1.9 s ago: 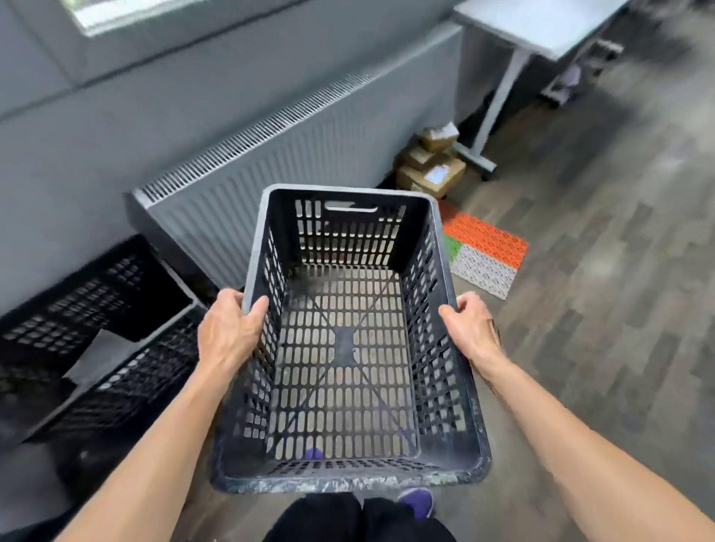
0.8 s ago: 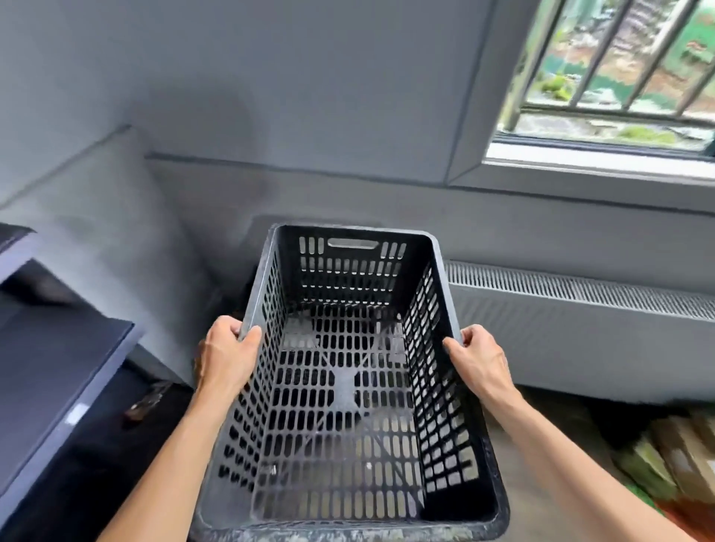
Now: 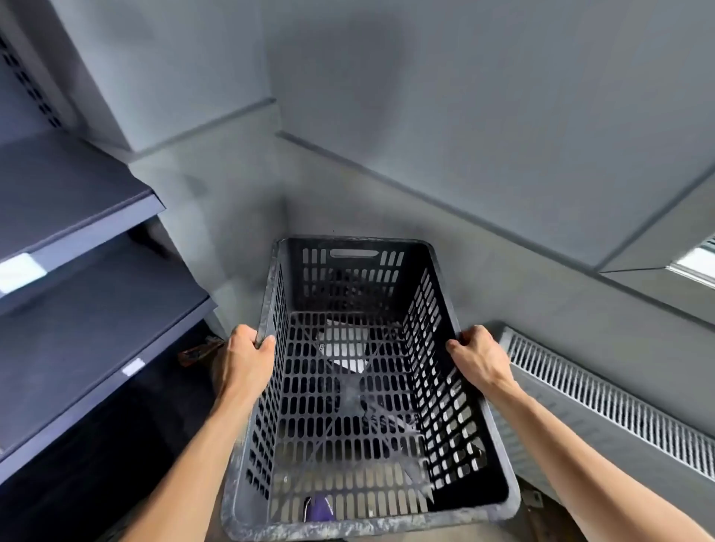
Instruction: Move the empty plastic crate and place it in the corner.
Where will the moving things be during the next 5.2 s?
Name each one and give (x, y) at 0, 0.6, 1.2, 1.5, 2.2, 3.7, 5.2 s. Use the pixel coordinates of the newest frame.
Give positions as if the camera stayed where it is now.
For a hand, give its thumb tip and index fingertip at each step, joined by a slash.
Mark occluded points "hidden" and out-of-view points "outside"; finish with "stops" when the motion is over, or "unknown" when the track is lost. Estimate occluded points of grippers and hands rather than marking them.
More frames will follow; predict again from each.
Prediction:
black plastic crate with rounded rim: (357, 386) (369, 338) (407, 317) (408, 309) (404, 305) (403, 313) (383, 310)
left hand: (266, 333)/(255, 351) (276, 330)/(269, 345) (330, 343)/(331, 361) (339, 336)/(339, 352) (347, 341)/(338, 352) (353, 328)/(339, 323) (360, 354)/(348, 348)
right hand: (452, 346)/(460, 353) (428, 285)/(436, 290) (427, 252)/(432, 256) (427, 247)/(435, 253) (423, 249)/(423, 248) (420, 300)/(408, 285) (404, 385)/(406, 376)

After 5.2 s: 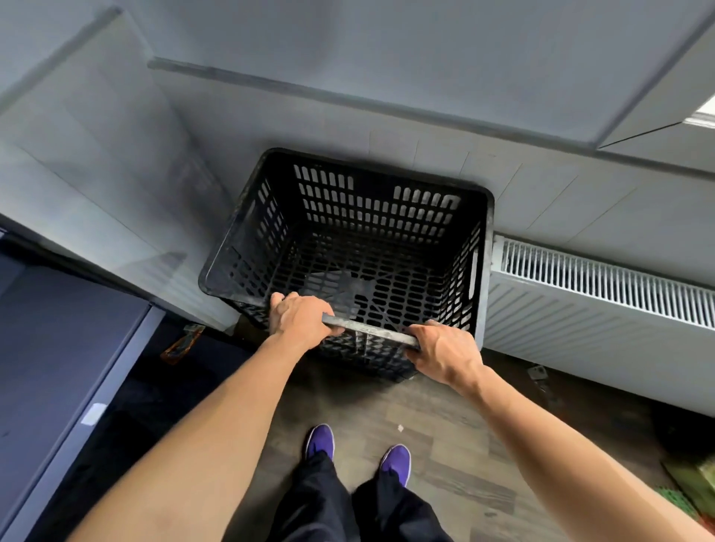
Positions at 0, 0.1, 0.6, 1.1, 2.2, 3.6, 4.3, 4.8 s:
black plastic crate with rounded rim: (357, 266) (357, 262) (345, 258) (339, 266) (338, 259) (331, 262) (326, 261) (324, 261)
left hand: (345, 324)/(330, 319) (342, 322)/(324, 321) (327, 314)/(316, 318) (302, 312)/(289, 310) (301, 305)/(292, 297) (253, 303)/(246, 297) (254, 299)/(243, 302) (248, 296)/(239, 295)
right hand: (403, 345)/(403, 332) (404, 341)/(406, 335) (397, 339)/(409, 331) (378, 340)/(395, 338) (382, 331)/(395, 319) (306, 317)/(321, 312) (329, 326)/(334, 316) (388, 334)/(383, 324)

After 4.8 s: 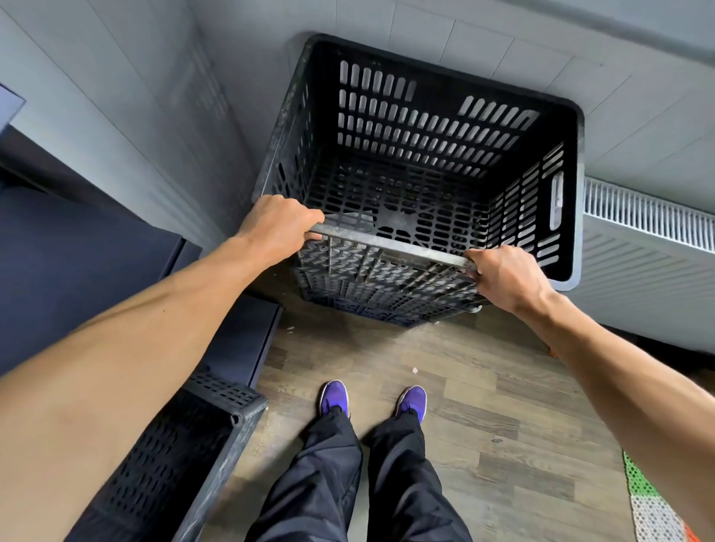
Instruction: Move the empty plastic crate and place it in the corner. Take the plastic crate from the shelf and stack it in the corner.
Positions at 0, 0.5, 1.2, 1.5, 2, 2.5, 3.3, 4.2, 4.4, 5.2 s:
black plastic crate with rounded rim: (413, 184) (417, 186) (422, 188) (423, 185) (422, 186) (418, 190) (419, 186) (423, 197) (428, 207) (400, 164)
left hand: (319, 227)/(305, 226) (316, 233)/(302, 235) (322, 233)/(316, 225) (320, 230)/(308, 225) (321, 226)/(305, 227) (319, 237)/(310, 236) (317, 237)/(321, 241) (339, 268)/(343, 223) (341, 282)/(343, 231) outside/(255, 513)
right hand: (483, 270)/(473, 260) (480, 275)/(475, 271) (484, 268)/(479, 264) (480, 270)/(476, 264) (474, 269)/(475, 265) (471, 273)/(474, 273) (470, 267)/(466, 274) (467, 286)/(463, 265) (458, 299)/(456, 251) (351, 499)/(322, 456)

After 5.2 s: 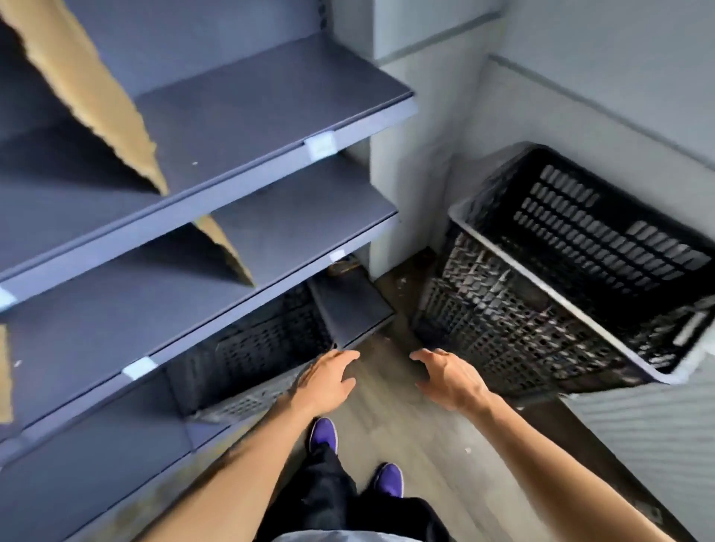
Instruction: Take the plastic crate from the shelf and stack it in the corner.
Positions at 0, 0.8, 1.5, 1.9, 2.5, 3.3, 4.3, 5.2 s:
black plastic crate with round emblem: (255, 358) (255, 358) (253, 347) (255, 350) (252, 417) (342, 535) (418, 524) (691, 243)
left hand: (354, 379)/(358, 352) (245, 421)/(249, 396) (259, 396)/(261, 381) (254, 398)/(256, 389) (237, 434)/(247, 416) (326, 510)/(319, 496) (371, 458)/(391, 424) (555, 265)/(570, 241)
right hand: (417, 380)/(411, 352) (282, 416)/(281, 396) (296, 385)/(286, 366) (299, 378)/(291, 368) (287, 425)/(291, 415) outside/(399, 513) outside (692, 351)/outside

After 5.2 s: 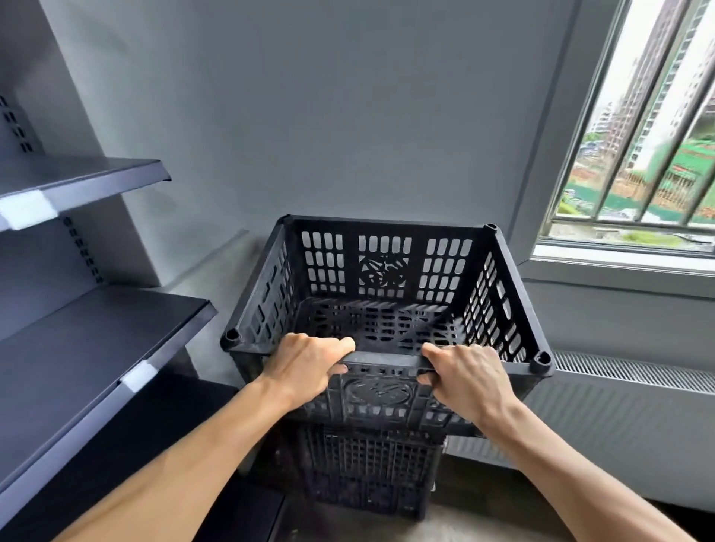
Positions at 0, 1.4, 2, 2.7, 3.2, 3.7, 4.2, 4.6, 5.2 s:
black plastic crate with round emblem: (382, 324) (370, 282) (371, 279) (368, 283) (368, 285) (372, 281) (372, 286) stops
left hand: (347, 364)/(345, 348) (350, 293)/(347, 286) (354, 289)/(355, 281) (353, 297)/(351, 289) (355, 297)/(350, 292) (360, 292)/(355, 288) (358, 297)/(349, 294) (362, 294)/(347, 294) (313, 252)/(312, 244)
right hand: (421, 368)/(431, 359) (394, 302)/(409, 293) (397, 298)/(411, 290) (395, 308)/(411, 298) (392, 309)/(408, 302) (395, 306)/(411, 297) (396, 311)/(410, 303) (396, 309)/(409, 302) (454, 279)/(454, 278)

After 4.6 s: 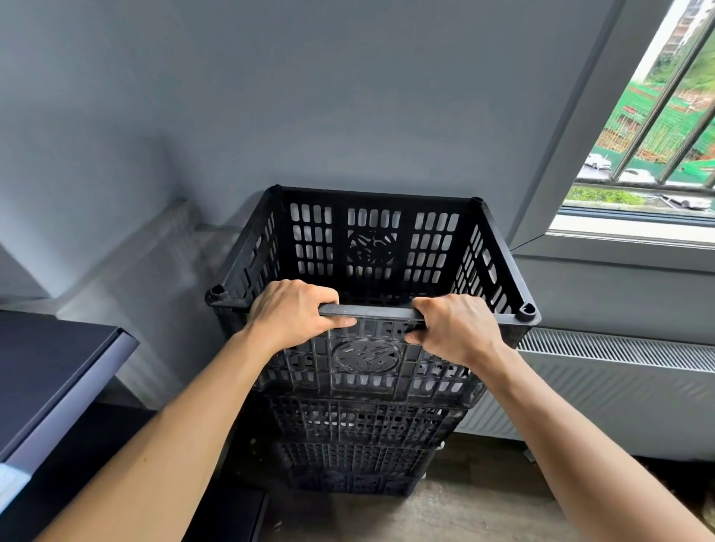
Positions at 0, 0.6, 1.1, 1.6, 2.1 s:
left hand: (357, 317)/(332, 311) (278, 247)/(276, 234) (265, 240)/(253, 208) (260, 243)/(251, 210) (261, 244)/(248, 210)
right hand: (404, 331)/(423, 321) (480, 282)/(478, 279) (496, 267)/(505, 232) (491, 269)/(501, 235) (494, 268)/(502, 244)

